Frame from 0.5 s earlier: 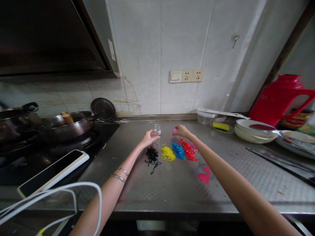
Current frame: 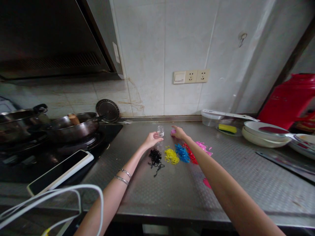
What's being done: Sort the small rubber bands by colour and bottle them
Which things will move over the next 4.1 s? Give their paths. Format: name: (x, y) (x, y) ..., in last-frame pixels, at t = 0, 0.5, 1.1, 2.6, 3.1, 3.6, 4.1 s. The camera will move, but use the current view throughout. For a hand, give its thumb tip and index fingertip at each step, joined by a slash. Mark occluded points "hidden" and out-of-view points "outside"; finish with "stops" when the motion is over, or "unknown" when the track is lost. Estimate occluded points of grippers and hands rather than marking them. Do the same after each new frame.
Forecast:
small clear bottle: (160, 136) (160, 135) (154, 133) stops
left hand: (164, 140)/(162, 135) (163, 140)/(162, 135) (156, 137)/(155, 132) stops
right hand: (173, 134)/(173, 127) (171, 131)/(171, 130) (158, 162)/(155, 158) (155, 124)/(156, 124) (155, 128)/(154, 126) (154, 129)/(153, 125) (154, 146)/(153, 145)

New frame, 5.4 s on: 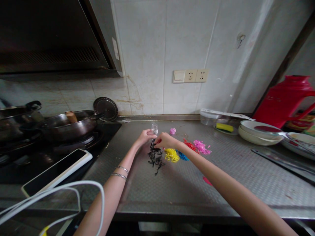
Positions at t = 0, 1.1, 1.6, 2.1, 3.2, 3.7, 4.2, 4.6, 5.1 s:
pinch of black rubber bands: (153, 146) (155, 148) (155, 140) (154, 121) hidden hidden hidden hidden hidden
pinch of black rubber bands: hidden hidden hidden hidden hidden hidden hidden (155, 150) (156, 125)
right hand: (156, 147)/(156, 147) (159, 152)/(157, 151) (159, 140)/(157, 140) (154, 125)/(155, 122) (154, 122)/(154, 121) (161, 150)/(155, 148) (160, 153)/(155, 151) (159, 150)/(156, 151) (157, 126)/(154, 126)

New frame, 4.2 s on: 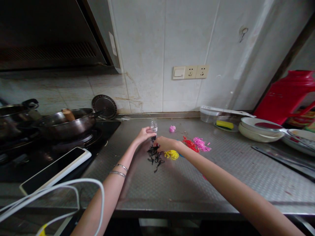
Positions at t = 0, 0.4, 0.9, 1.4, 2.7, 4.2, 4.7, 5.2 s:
pinch of black rubber bands: hidden (154, 147) (155, 123) (153, 121) hidden hidden hidden hidden
pinch of black rubber bands: hidden hidden hidden hidden hidden hidden (157, 156) (155, 148)
left hand: (156, 135)/(155, 130) (156, 135)/(155, 130) (156, 135)/(155, 130) (156, 135)/(155, 130) (156, 136)/(156, 131) (160, 150)/(157, 150) (157, 159)/(158, 156) (154, 148)/(154, 148)
right hand: (159, 150)/(155, 148) (158, 148)/(155, 149) (156, 124)/(153, 123) (154, 122)/(152, 121) (154, 130)/(156, 129) stops

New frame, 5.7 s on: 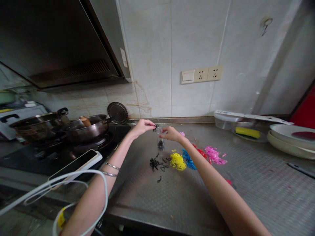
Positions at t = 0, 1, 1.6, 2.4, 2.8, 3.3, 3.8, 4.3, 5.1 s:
black rubber band: hidden hidden (168, 146) (166, 146) (165, 146) (163, 125) (159, 129) (158, 132) hidden
left hand: (156, 128)/(156, 127) (160, 128)/(160, 127) (161, 139)/(162, 128) (163, 142)/(163, 136) (163, 142)/(163, 136) (163, 142)/(164, 136) (165, 142)/(161, 139) (165, 142)/(161, 139) (151, 144)/(151, 143)
right hand: (160, 136)/(161, 135) (160, 136)/(162, 135) (161, 137)/(160, 135) (170, 147)/(166, 147) (170, 146)/(166, 147) (165, 124)/(162, 122) (162, 127)/(158, 126) (162, 129)/(158, 129) (160, 138)/(161, 135)

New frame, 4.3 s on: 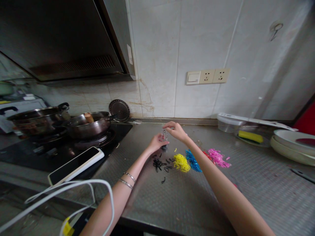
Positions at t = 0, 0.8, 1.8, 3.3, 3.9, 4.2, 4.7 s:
pinch of black rubber bands: hidden hidden hidden (156, 162) (156, 162) (156, 161) (161, 137)
left hand: (169, 143)/(164, 139) (154, 144)/(154, 142) (171, 160)/(173, 158) (161, 165)/(159, 162) (158, 167)/(159, 163) (156, 162)/(159, 162) (161, 139)/(163, 137)
right hand: (167, 129)/(163, 129) (165, 138)/(165, 135) stops

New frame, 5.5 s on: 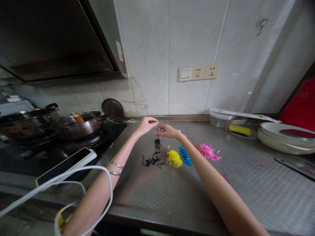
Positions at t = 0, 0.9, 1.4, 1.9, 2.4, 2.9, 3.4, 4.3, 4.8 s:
pinch of black rubber bands: hidden hidden hidden hidden (155, 157) (155, 158) (154, 155) (158, 127) hidden
left hand: (157, 124)/(159, 123) (160, 141)/(160, 136) stops
right hand: (156, 135)/(157, 132) (165, 132)/(164, 125) (162, 169)/(157, 158) (160, 160)/(154, 155) (156, 162)/(151, 156) (159, 157)/(156, 158) (158, 157)/(155, 158) (158, 127)/(157, 126) (156, 126)/(157, 123)

